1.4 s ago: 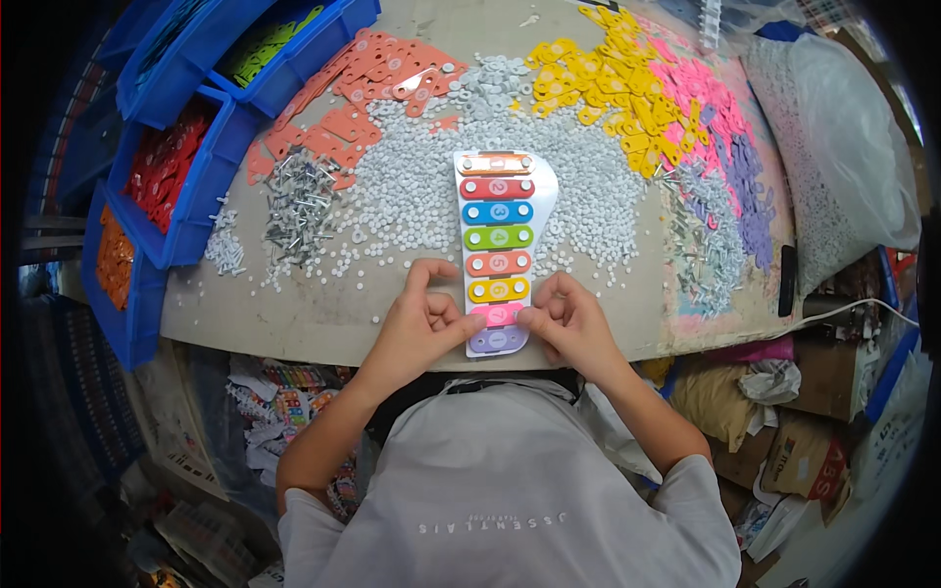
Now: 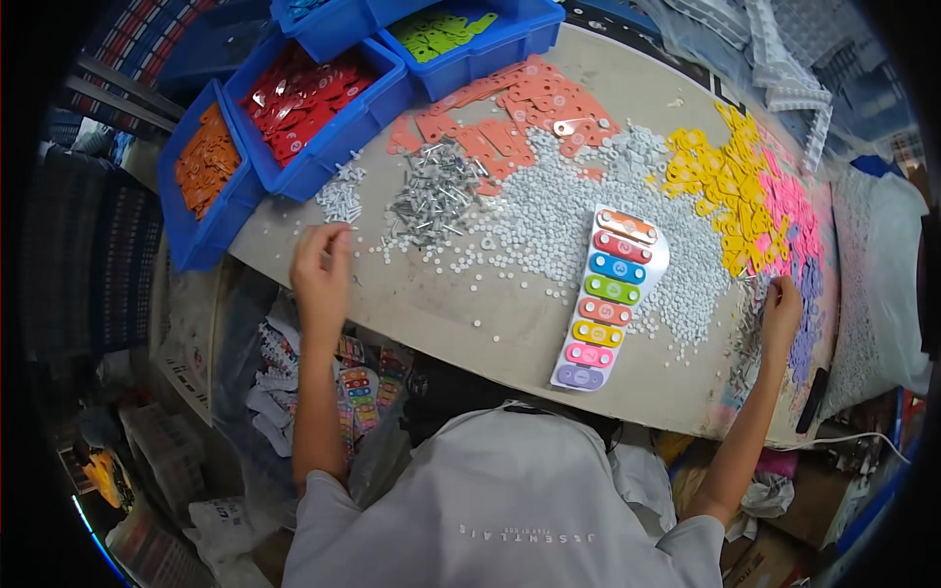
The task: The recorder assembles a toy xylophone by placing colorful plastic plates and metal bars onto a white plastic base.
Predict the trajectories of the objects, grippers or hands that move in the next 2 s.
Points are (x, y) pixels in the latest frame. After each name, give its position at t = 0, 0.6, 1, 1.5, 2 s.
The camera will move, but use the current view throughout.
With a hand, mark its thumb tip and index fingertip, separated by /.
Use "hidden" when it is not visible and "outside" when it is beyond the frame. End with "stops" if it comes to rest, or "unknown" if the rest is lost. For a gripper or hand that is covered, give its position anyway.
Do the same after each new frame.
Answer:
small white plastic pin: hidden hidden (530, 351) (557, 371) hidden
small white plastic pin: hidden hidden (614, 357) (596, 375) hidden
left hand: (348, 236)/(348, 229) (349, 228)/(347, 221) (520, 353)/(526, 343) (555, 376)/(558, 368) (578, 371)/(566, 315)
right hand: (773, 288)/(773, 284) (713, 338)/(705, 319) (609, 371)/(616, 361) (590, 383)/(603, 383) (598, 381)/(607, 378)

